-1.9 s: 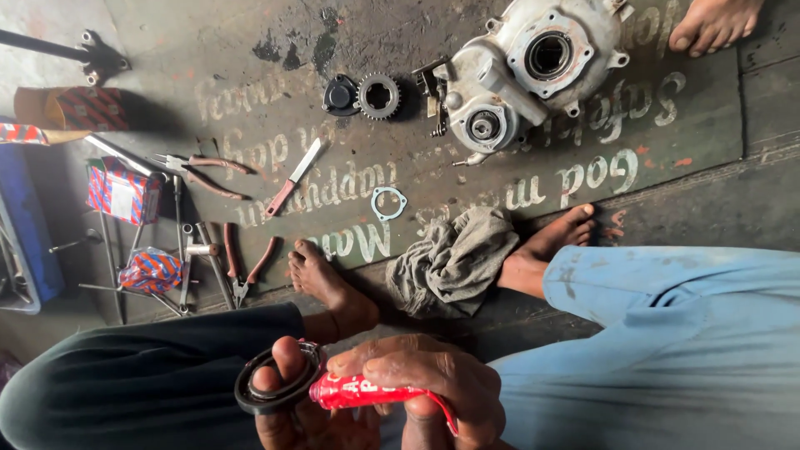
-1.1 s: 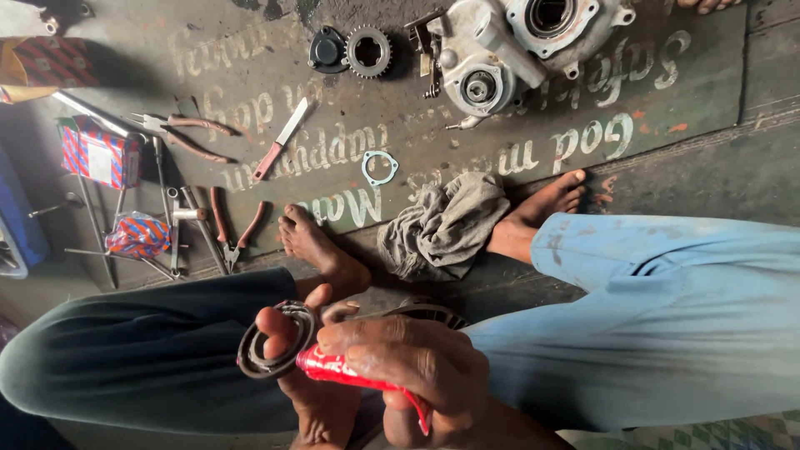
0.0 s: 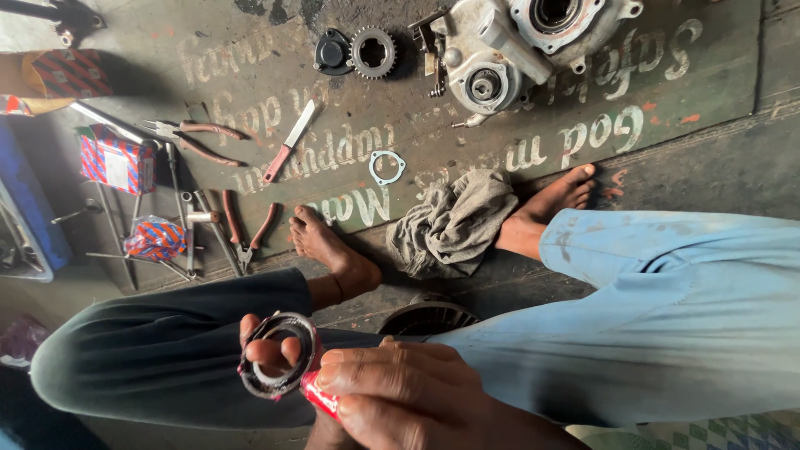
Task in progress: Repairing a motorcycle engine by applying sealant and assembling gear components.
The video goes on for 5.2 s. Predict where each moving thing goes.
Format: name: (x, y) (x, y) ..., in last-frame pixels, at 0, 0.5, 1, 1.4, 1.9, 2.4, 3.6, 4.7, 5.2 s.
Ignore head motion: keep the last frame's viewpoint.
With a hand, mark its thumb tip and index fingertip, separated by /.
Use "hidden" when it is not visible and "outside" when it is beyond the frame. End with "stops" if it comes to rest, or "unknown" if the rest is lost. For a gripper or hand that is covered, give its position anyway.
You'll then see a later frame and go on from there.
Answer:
black rubber oil seal ring: (278, 355) (289, 346) (305, 333) (303, 270) (303, 251) (386, 255) (509, 68) (473, 119) (485, 136)
red sealant tube: (325, 396) (317, 396) (321, 391) (421, 280) (506, 280) outside hidden (627, 109) (627, 109)
right hand: (371, 449)/(361, 409) (333, 420)/(327, 401) (344, 417)/(338, 402) (469, 293)/(439, 268) (534, 298)/(519, 253) (778, 125)/(757, 111) (608, 150)/(616, 116) (566, 144)/(570, 103) (503, 182)/(529, 119)

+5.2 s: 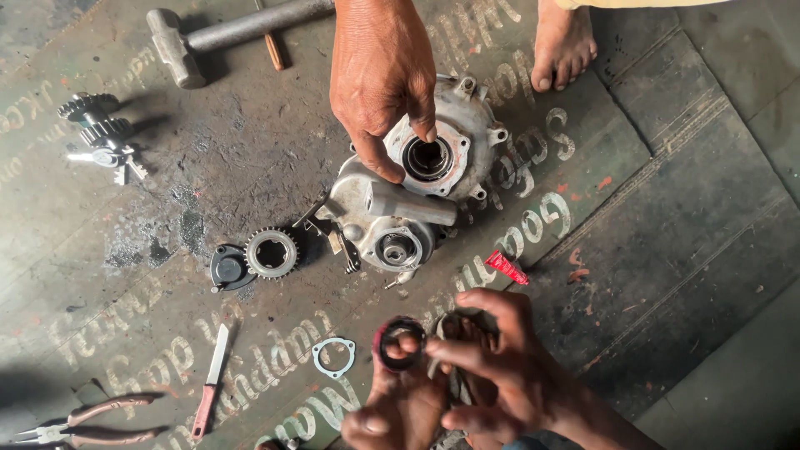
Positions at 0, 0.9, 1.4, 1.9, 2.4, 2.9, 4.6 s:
black rubber oil seal ring: (400, 344) (401, 260) (403, 251) (396, 247) (401, 243) (411, 243) (401, 260)
left hand: (365, 417)/(382, 345) (379, 321)/(398, 263) (384, 309)/(396, 256) (394, 300)/(390, 256) (394, 286)/(405, 253) (409, 283)/(415, 252) (387, 267)/(371, 262)
right hand: (441, 411)/(433, 340) (459, 345)/(471, 271) (436, 320)/(443, 262) (446, 304)/(454, 247) (429, 291)/(430, 241) (416, 272)/(422, 231) (420, 260)/(444, 223)

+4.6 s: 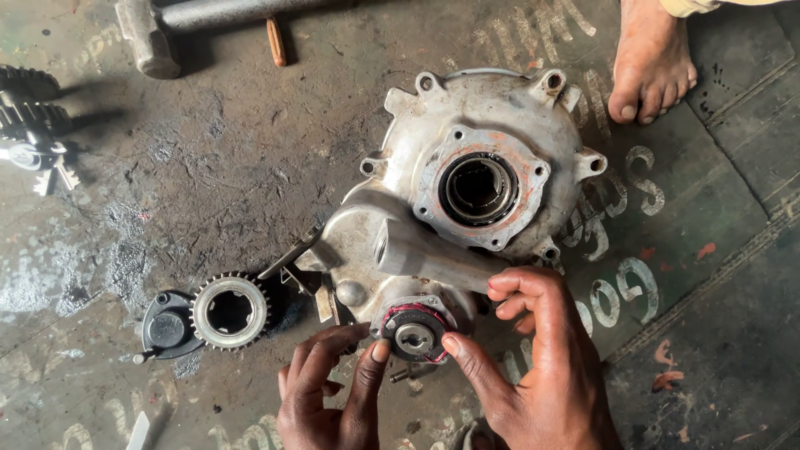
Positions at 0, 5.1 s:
right hand: (450, 340)/(497, 278) (541, 427)/(546, 427)

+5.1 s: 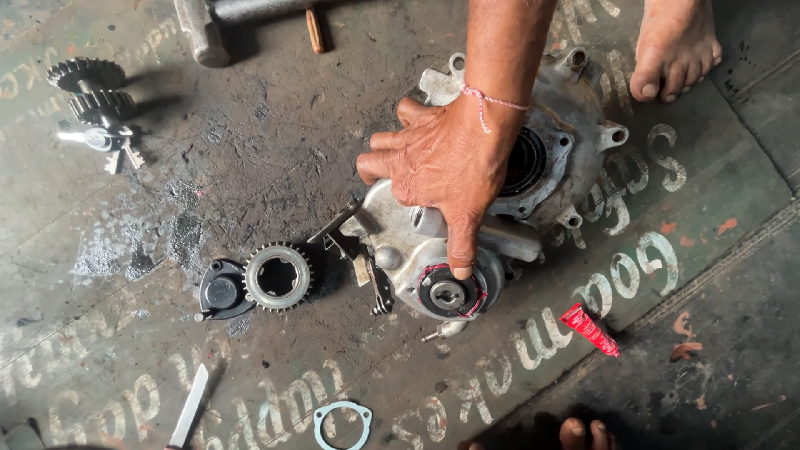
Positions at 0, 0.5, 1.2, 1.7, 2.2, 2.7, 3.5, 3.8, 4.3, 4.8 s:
steel hammer with metal handle: (238, 15) (238, 15) (210, 38) (372, 221) (568, 443) (555, 429) hidden hidden hidden hidden
thin metal punch rod: hidden hidden hidden hidden (398, 382) (408, 367) (438, 371) (440, 370) (366, 344) (414, 341)

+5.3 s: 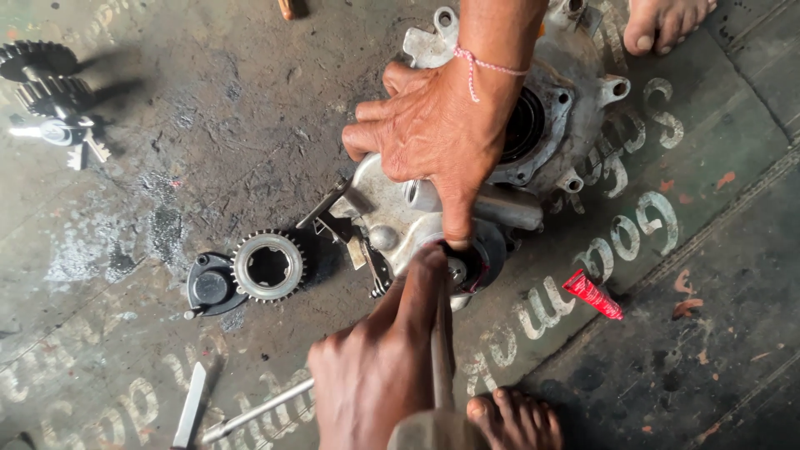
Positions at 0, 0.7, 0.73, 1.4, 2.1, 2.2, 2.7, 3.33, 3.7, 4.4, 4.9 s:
steel hammer with metal handle: (438, 432) outside outside outside outside outside outside outside outside outside outside
thin metal punch rod: (441, 344) (423, 367) (422, 368) (470, 407) (516, 420) (519, 422) (530, 417) (469, 407) (481, 410) (457, 394) (451, 391)
left hand: (430, 305)/(428, 254) (448, 317)/(438, 298) (449, 318)/(439, 299) (457, 353)/(449, 290) (500, 339)/(490, 307) (502, 341)/(489, 307) (498, 333)/(489, 298) (452, 336)/(447, 308) (462, 327)/(457, 297) (440, 332)/(440, 292) (435, 323)/(427, 294)
right hand: (473, 413)/(480, 389) outside/(570, 412) outside/(580, 413) (491, 443)/(482, 408) (493, 435)/(491, 411) (486, 443)/(487, 411) (476, 436)/(486, 398) (481, 431)/(485, 401) (490, 443)/(483, 403) outside outside

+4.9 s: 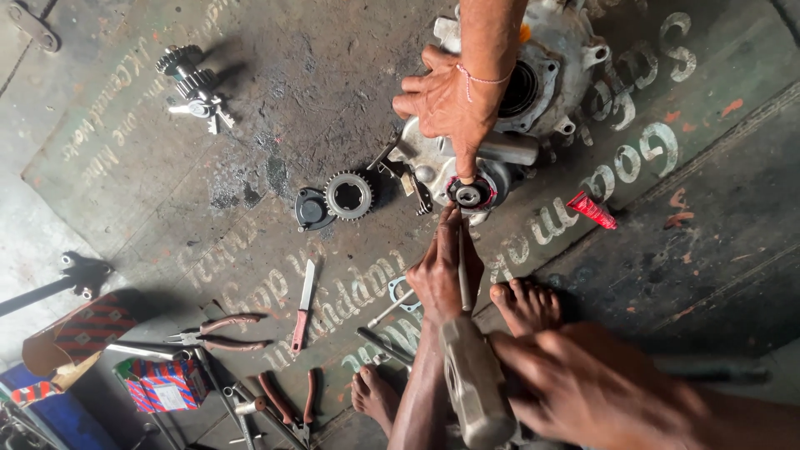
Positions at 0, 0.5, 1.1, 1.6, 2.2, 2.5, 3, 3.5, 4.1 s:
steel hammer with metal handle: (482, 381) (522, 373) (440, 359) (438, 405) (580, 347) (523, 407) (493, 429) (531, 394) (487, 388)
thin metal punch rod: (462, 264) (433, 247) (443, 251) (443, 246) (481, 266) (485, 260) (483, 263) (448, 264) (449, 265)
left hand: (455, 227)/(449, 211) (450, 214)/(445, 202) (455, 213)/(450, 200) (451, 212)/(447, 198) (487, 234)/(487, 220) (492, 229)/(489, 211) (487, 230)/(485, 220) (465, 232)/(460, 226) (454, 230)/(453, 225)
right hand: (537, 408)/(525, 376) (545, 392)/(505, 319) outside/(477, 415) (478, 409)/(453, 359) (597, 382)/(580, 335) (521, 332)/(514, 306) outside/(527, 405) (559, 426)/(517, 339) (512, 398)/(510, 349)

